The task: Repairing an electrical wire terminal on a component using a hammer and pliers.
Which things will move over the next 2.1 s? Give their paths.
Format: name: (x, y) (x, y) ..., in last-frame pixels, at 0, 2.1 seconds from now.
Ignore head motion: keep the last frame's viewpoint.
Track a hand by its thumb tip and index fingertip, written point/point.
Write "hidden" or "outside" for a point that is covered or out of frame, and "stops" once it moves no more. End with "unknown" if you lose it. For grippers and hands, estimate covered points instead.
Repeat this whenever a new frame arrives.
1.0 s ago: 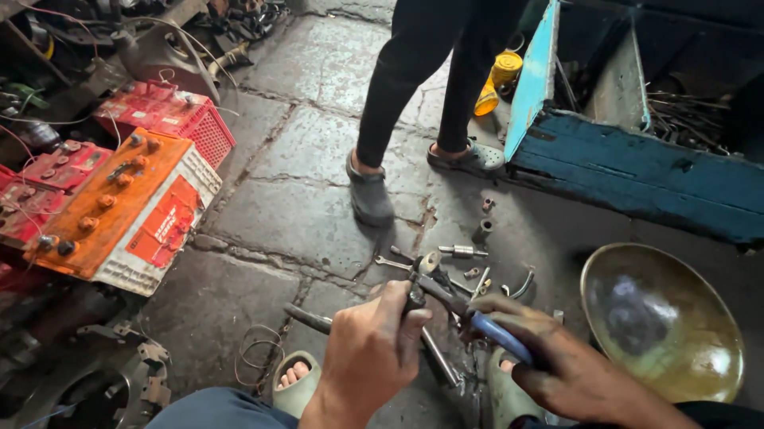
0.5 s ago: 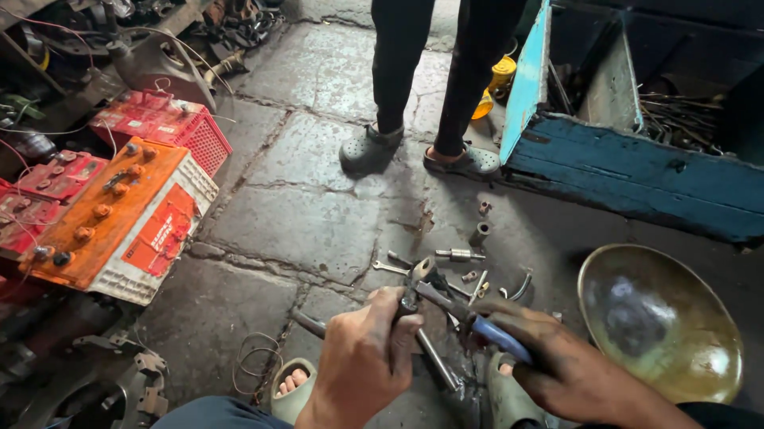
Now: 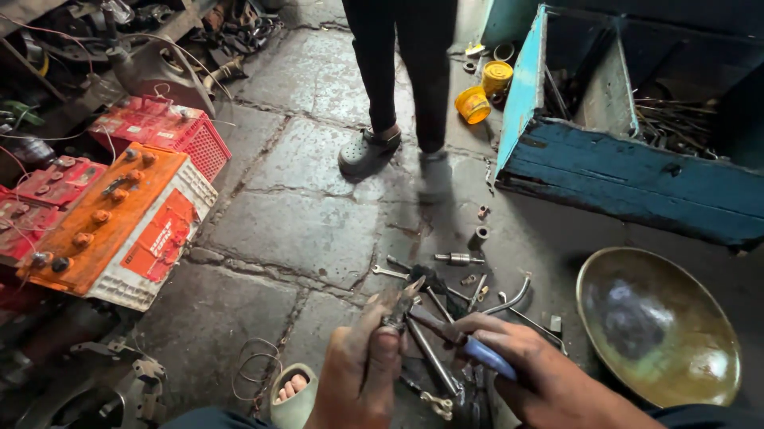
black cable with metal terminal: (396, 312) (351, 313)
left hand: (393, 334)/(394, 308) (323, 310)/(372, 329)

